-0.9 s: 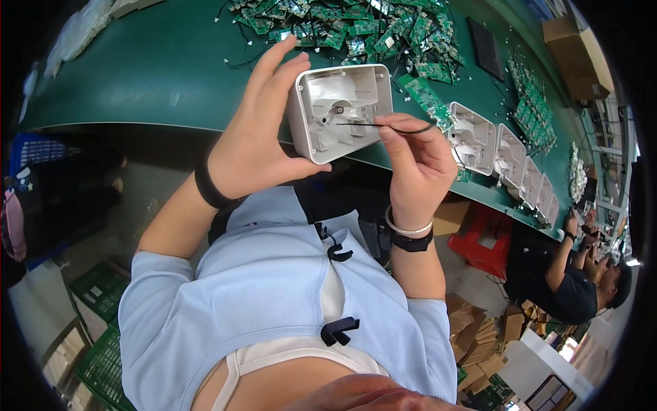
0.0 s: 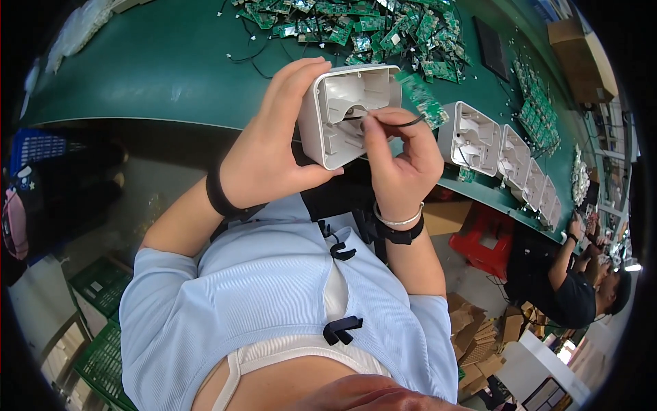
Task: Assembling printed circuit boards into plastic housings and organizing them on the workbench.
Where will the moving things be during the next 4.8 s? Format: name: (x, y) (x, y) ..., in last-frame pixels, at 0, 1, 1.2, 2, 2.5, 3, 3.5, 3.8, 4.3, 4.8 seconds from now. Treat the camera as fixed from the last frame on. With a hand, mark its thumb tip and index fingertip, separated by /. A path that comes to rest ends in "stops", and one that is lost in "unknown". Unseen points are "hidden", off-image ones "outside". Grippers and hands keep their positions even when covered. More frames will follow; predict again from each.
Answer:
white plastic housing: (351, 113) (347, 111) (346, 108) (337, 100) (385, 122) (426, 129) (476, 149) (492, 153) (501, 153) (501, 153)
green circuit board with black wire: (421, 100) (376, 101) (361, 148) (323, 156) (358, 171) (403, 165) (463, 189) hidden hidden hidden
white plastic housing: hidden hidden hidden outside outside outside outside outside outside (192, 75)
white plastic housing: hidden hidden hidden outside outside outside outside outside outside (155, 42)
white plastic housing with circuit board: (472, 139) (472, 139) (472, 139) (472, 139) (472, 139) (472, 139) (518, 174) (527, 177) stops
white plastic housing with circuit board: (514, 157) (514, 157) (514, 157) (514, 157) (514, 157) (514, 157) (540, 189) (545, 194) stops
left hand: (330, 166)/(331, 62) (321, 162)/(320, 63) (316, 161)/(312, 64) (306, 161)/(295, 66) (311, 168)/(322, 75) (350, 192)/(384, 131) (243, 7)/outside outside (164, 5)/(142, 4) (181, 128)/(157, 87)
right hand: (367, 124)/(376, 117) (391, 127)/(398, 115) (367, 163)/(366, 154) (338, 152)/(331, 137) (370, 173)/(366, 162) (409, 166)/(406, 160) (474, 181)/(475, 175) (491, 180)/(492, 173) (459, 141)/(461, 119) (432, 45)/(435, 41)

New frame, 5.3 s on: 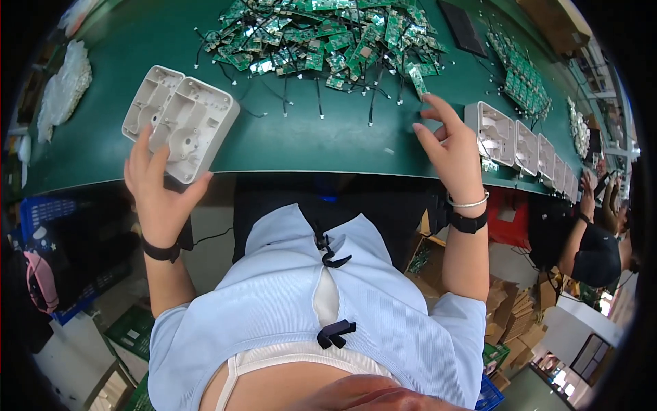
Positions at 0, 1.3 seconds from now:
white plastic housing: (195, 128) (327, 138)
green circuit board with black wire: (417, 80) (383, 117)
left hand: (202, 177)/(171, 147) (304, 184)/(287, 101)
right hand: (422, 125)/(425, 116) (348, 154)/(345, 145)

